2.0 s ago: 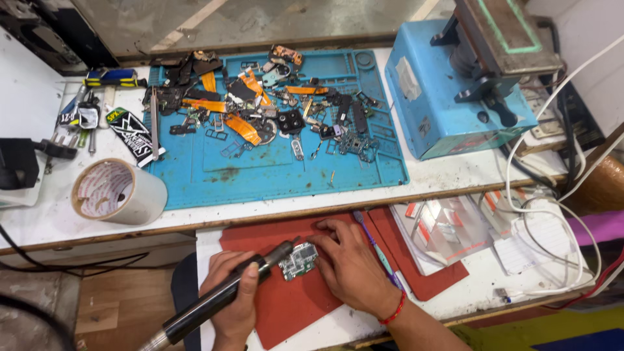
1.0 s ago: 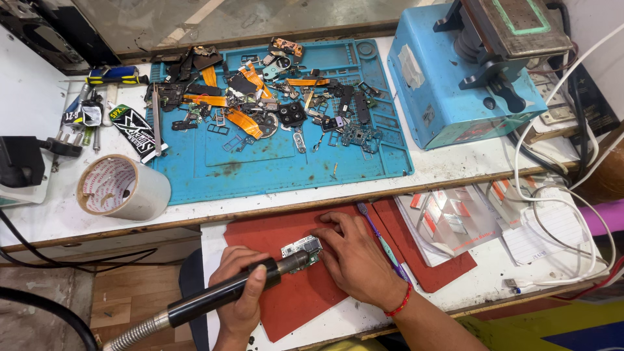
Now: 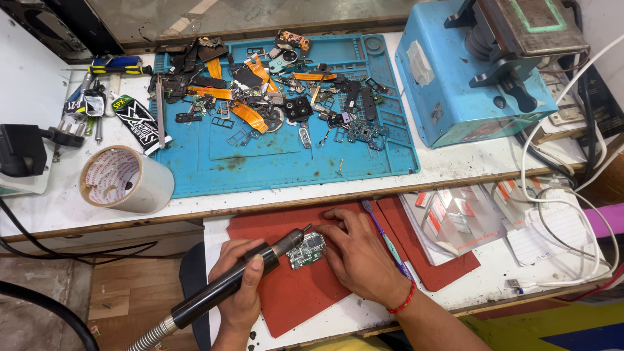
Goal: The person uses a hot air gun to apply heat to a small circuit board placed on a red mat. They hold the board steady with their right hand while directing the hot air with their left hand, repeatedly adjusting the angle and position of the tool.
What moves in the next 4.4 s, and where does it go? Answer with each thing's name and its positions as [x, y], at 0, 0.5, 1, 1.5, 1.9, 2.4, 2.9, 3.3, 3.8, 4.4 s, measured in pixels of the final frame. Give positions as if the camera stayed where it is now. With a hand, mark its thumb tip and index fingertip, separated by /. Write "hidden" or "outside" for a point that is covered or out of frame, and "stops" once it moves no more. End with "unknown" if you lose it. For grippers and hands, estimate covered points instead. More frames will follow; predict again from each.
left hand: [259, 258]/[262, 244] [268, 263]/[269, 248] [253, 258]/[259, 245] [271, 260]/[272, 246] [261, 254]/[258, 244] [257, 256]/[259, 245] [265, 255]/[265, 245] [256, 256]/[257, 245] [254, 255]/[256, 243] [264, 255]/[264, 245]

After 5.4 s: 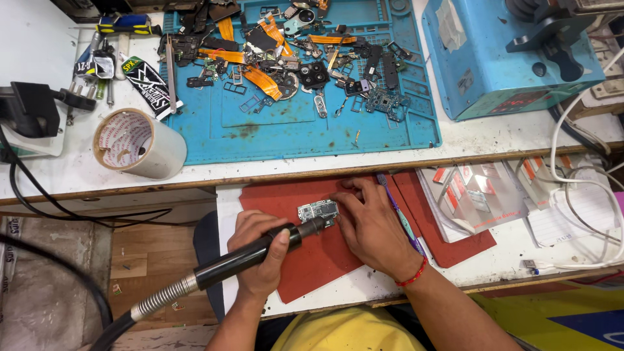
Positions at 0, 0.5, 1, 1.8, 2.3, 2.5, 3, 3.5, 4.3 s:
left hand: [289, 232]/[286, 222] [286, 229]/[281, 218] [282, 220]/[277, 212] [290, 235]/[290, 226] [283, 221]/[280, 214] [289, 228]/[286, 219] [283, 219]/[278, 211] [289, 224]/[283, 215] [291, 226]/[285, 218]

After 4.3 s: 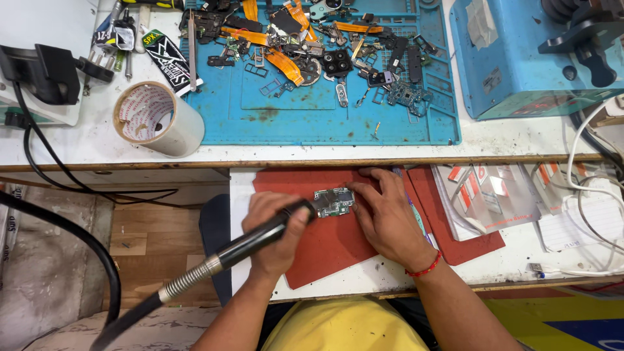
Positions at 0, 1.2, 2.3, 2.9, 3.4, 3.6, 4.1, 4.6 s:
black hot air gun: [259, 238] [255, 234] [263, 233] [290, 215] [276, 206] [285, 199] [275, 209] [242, 226]
left hand: [306, 214]/[299, 205] [300, 208]/[295, 199] [299, 218]/[295, 206] [271, 204]/[272, 194] [270, 199]/[272, 189] [275, 196]/[277, 187] [268, 201]/[271, 191] [280, 217]/[283, 205]

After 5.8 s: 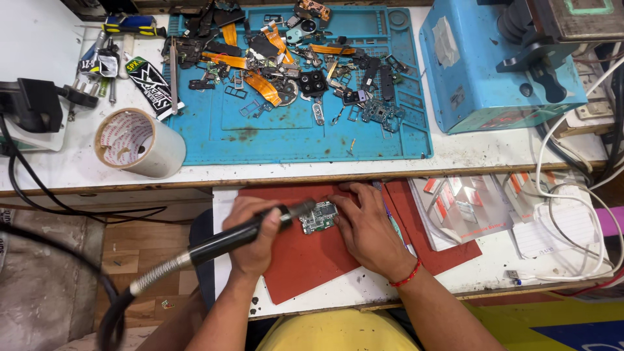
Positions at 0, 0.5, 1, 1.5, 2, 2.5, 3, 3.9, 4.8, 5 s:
left hand: [279, 212]/[278, 205] [282, 225]/[282, 219] [291, 221]/[288, 216] [283, 222]/[284, 219] [272, 214]/[279, 214] [268, 213]/[275, 212] [279, 216]/[278, 205] [284, 223]/[282, 216] [287, 227]/[285, 216] [296, 235]/[290, 220]

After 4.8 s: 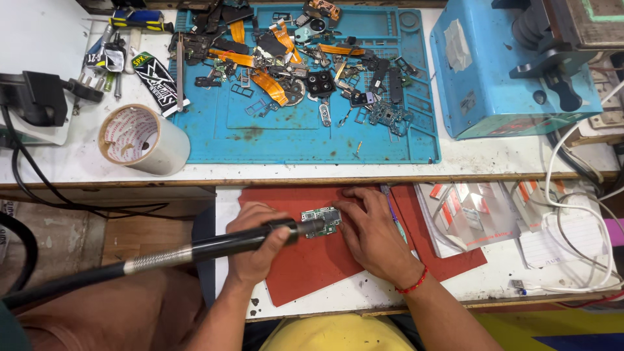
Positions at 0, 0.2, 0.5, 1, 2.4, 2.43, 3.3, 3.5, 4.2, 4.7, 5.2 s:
left hand: [290, 230]/[288, 219] [299, 238]/[292, 223] [291, 229]/[288, 219] [291, 223]/[284, 212] [288, 219]/[280, 208] [290, 223]/[283, 211] [285, 220]/[278, 209] [290, 227]/[282, 215] [289, 228]/[283, 216] [289, 222]/[285, 214] [290, 217]/[280, 207]

